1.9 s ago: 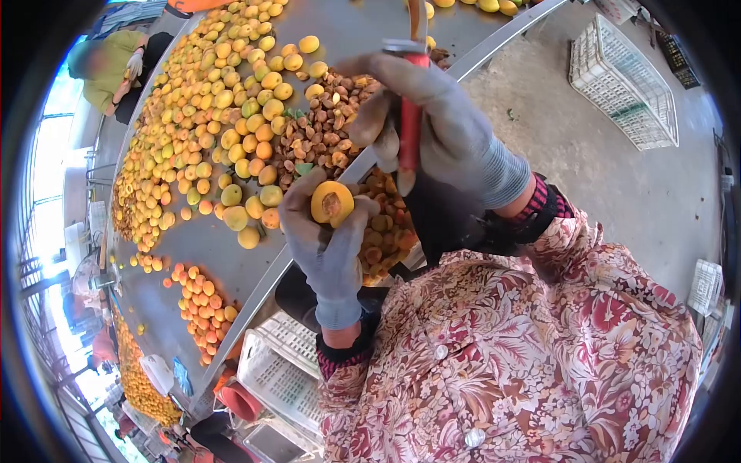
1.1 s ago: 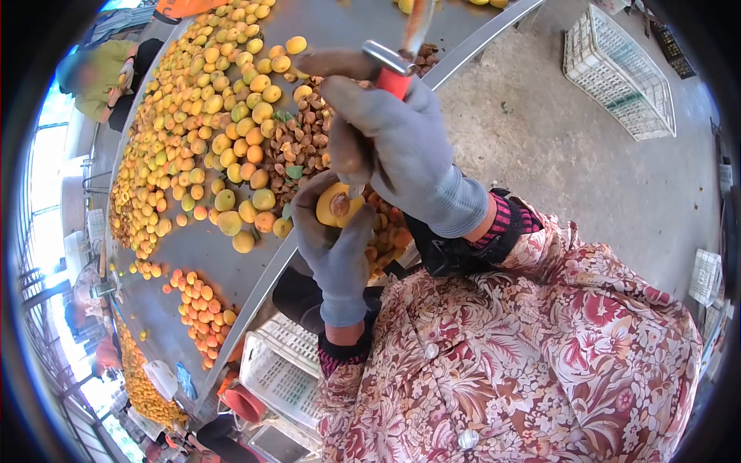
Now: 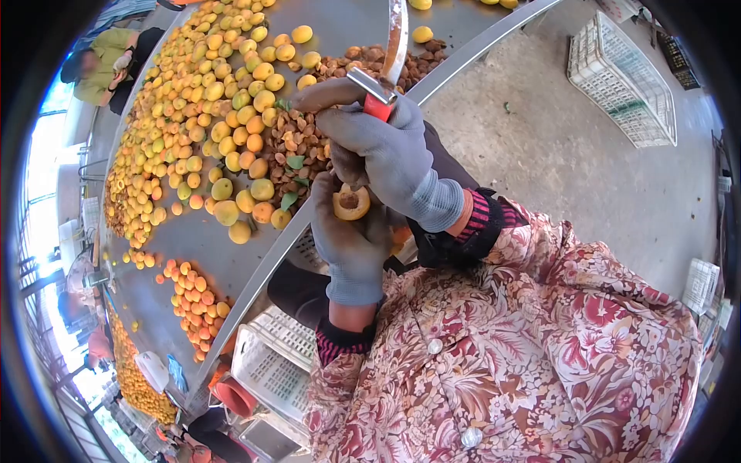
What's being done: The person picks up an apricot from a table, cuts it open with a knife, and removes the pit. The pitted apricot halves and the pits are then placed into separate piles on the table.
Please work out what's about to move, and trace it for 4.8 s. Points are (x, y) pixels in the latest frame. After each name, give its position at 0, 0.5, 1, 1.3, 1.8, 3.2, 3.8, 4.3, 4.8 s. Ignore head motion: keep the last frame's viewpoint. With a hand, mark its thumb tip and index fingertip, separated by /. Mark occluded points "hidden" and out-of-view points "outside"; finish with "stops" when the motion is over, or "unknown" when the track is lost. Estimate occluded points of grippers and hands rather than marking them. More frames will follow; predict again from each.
red-handled curved knife: (379, 105) (389, 91) (373, 104) (359, 74) (382, 60) (380, 72) (343, 32) (370, 54) (374, 25)
yellow apricot half: (351, 203) (360, 199) (361, 198) (354, 178) (333, 149) (318, 131) (322, 146) (316, 126) (317, 132)
left hand: (374, 189)/(353, 166) (345, 174)/(356, 160) (338, 170)/(358, 166) (338, 154)/(339, 149) (326, 127)/(329, 127) (326, 109)/(307, 111) (294, 123)/(319, 124) (271, 119)/(285, 102) (319, 128)/(310, 112)
right hand: (327, 126)/(309, 111) (339, 119)/(327, 105) (327, 133)/(313, 121) (313, 106)/(303, 101) (345, 63)/(330, 57) (350, 67)/(347, 64) (311, 46)/(284, 44) (337, 52)/(329, 47) (332, 24)/(300, 21)

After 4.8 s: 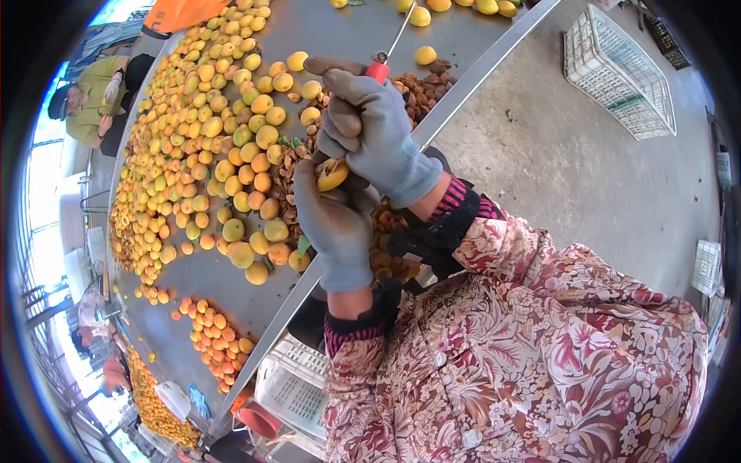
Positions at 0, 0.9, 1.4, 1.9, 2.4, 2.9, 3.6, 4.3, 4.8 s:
red-handled curved knife: (377, 72) (370, 111) (355, 130) (347, 136) (323, 100) (344, 189) (363, 163) (346, 180) (338, 183)
yellow apricot half: (332, 175) (336, 199) (340, 197) (342, 206) (331, 186) (330, 216) (374, 220) (341, 220) (348, 220)
left hand: (334, 172)/(322, 154) (356, 198)/(345, 171) (351, 190)/(319, 172) (357, 201)/(346, 180) (352, 182)/(320, 160) (353, 229)/(337, 181) (375, 224)/(349, 169) (361, 230)/(312, 180) (363, 227)/(324, 185)
right hand: (338, 75)/(306, 71) (322, 134)/(297, 127) (313, 143)/(298, 130) (306, 158)/(287, 148) (286, 114)/(278, 109) (343, 217)/(325, 201) (343, 182)/(347, 188) (336, 214)/(340, 208) (331, 213)/(335, 193)

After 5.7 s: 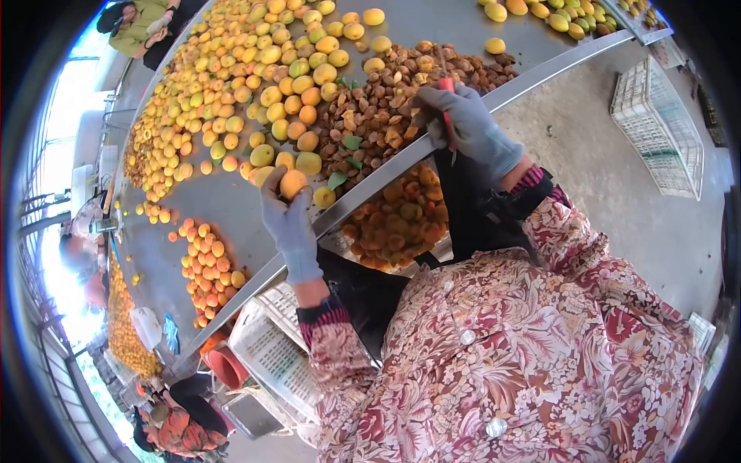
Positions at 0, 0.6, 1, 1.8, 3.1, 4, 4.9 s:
red-handled curved knife: (446, 88) (436, 140) (437, 229) (420, 223) (415, 193) (422, 179) (422, 187)
orange apricot: (293, 184) (316, 222) (323, 221) (338, 204) (356, 188) (371, 153) (389, 166)
left hand: (306, 184)/(287, 169) (311, 249)/(281, 184) (317, 247)/(289, 181) (331, 221)/(318, 168) (351, 184)/(384, 168) (373, 173)/(368, 148) (358, 168)/(398, 150)
right hand: (421, 91)/(419, 106) (419, 144)/(406, 174) (426, 243)/(426, 252) (406, 240)/(424, 252) (404, 208)/(411, 216) (416, 215)/(397, 198) (406, 202)/(414, 208)

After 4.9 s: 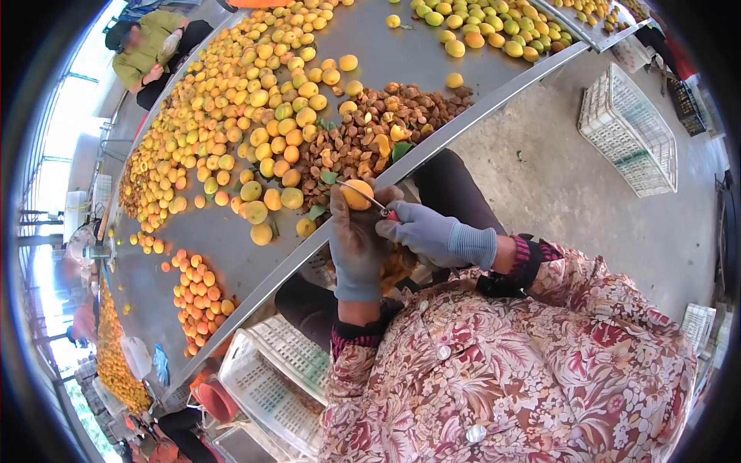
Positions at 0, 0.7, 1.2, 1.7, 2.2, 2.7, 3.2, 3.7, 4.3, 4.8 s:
red-handled curved knife: (390, 214) (392, 213) (398, 172) (378, 173) (373, 152) (379, 163) (384, 171) (394, 154) (409, 117) (428, 78)
orange apricot: (357, 194) (365, 189) (363, 205) (377, 210) (366, 197) (347, 163) (359, 184) (334, 205) (381, 203) (366, 170)
left hand: (332, 199)/(367, 182) (340, 192)/(382, 184) (361, 210)/(356, 190) (384, 215)/(353, 180) (386, 189)/(350, 187) (304, 203)/(337, 193) (347, 241)/(338, 236) (356, 205)/(326, 182) (398, 207)/(371, 179) (383, 182)/(365, 154)
right hand: (376, 228)/(385, 234) (379, 227)/(390, 223) (380, 182)/(375, 200) (377, 174)/(366, 202) (361, 174)/(355, 179) (346, 183)/(332, 153) (374, 152)/(344, 170) (370, 159)/(359, 171) (372, 118)/(350, 103) (393, 78)/(376, 69)

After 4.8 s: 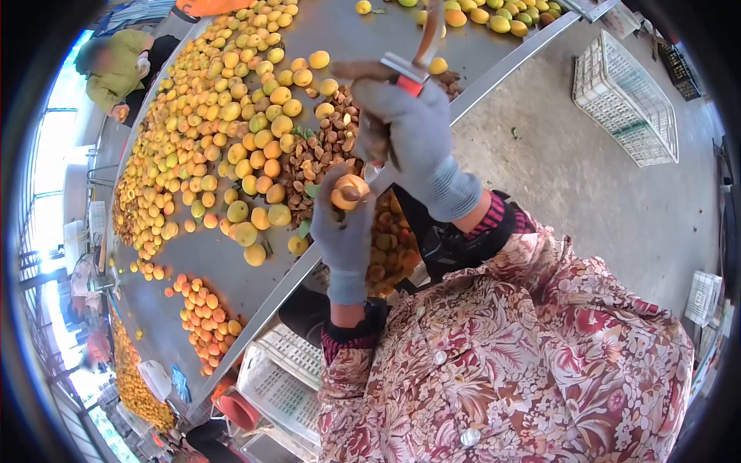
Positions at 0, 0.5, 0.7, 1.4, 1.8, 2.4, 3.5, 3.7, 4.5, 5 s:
red-handled curved knife: (409, 84) (388, 106) (383, 100) (385, 106) (406, 119) (396, 113) (410, 119) (408, 124) (422, 108) (405, 252)
orange apricot: (350, 192) (347, 201) (344, 201) (341, 174) (337, 183) (357, 271) hidden hidden hidden hidden
small yellow apricot: (298, 244) (298, 244) (298, 244) (298, 244) (298, 244) (298, 244) (330, 241) (344, 238) (323, 232) (319, 235)
left hand: (371, 202)/(346, 174) (362, 205)/(334, 177) (364, 207)/(340, 182) (351, 179)/(348, 168) (320, 162)/(330, 168) (354, 267)/(356, 251) (328, 252)/(312, 215) (342, 249)/(329, 211) (331, 245)/(304, 209) (335, 245)/(298, 213)
right hand: (364, 92)/(343, 80) (343, 111)/(324, 100) (346, 114)/(339, 107) (372, 88)/(365, 84) (380, 123)/(369, 117) (374, 122)/(358, 123) (372, 124)/(324, 121) (370, 131)/(325, 128) (402, 125)/(390, 140) (393, 270)/(400, 256)

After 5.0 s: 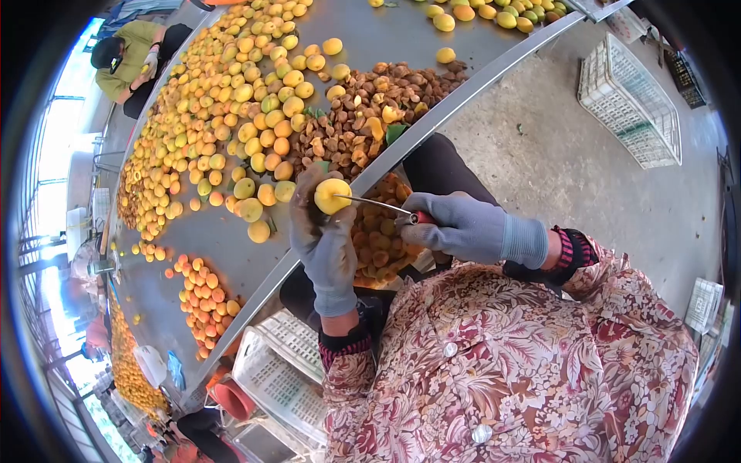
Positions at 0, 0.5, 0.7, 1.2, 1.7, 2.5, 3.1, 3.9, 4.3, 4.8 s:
red-handled curved knife: (418, 216) (410, 220) (405, 216) (409, 214) (412, 210) (417, 204) (416, 201) (440, 205) (419, 161) (402, 160)
small yellow apricot: (332, 196) (352, 197) (362, 190) (372, 191) (380, 184) (387, 180) (389, 177) (348, 176) (392, 193) (392, 194)
left hand: (348, 205)/(313, 173) (350, 206)/(346, 179) (352, 201)/(362, 174) (371, 204)/(372, 175) (384, 194)/(384, 165) (381, 182)/(404, 171) (372, 178)/(402, 165) (343, 182)/(371, 164) (418, 203)/(378, 172) (420, 198)/(376, 171)
right hand: (406, 233)/(412, 223) (405, 235)/(415, 218) (398, 228)/(410, 211) (406, 229)/(416, 211) (406, 224)/(419, 210) (409, 218)/(423, 211) (408, 214)/(422, 209) (419, 204)/(422, 205) (397, 162)/(383, 175) (385, 156)/(379, 184)

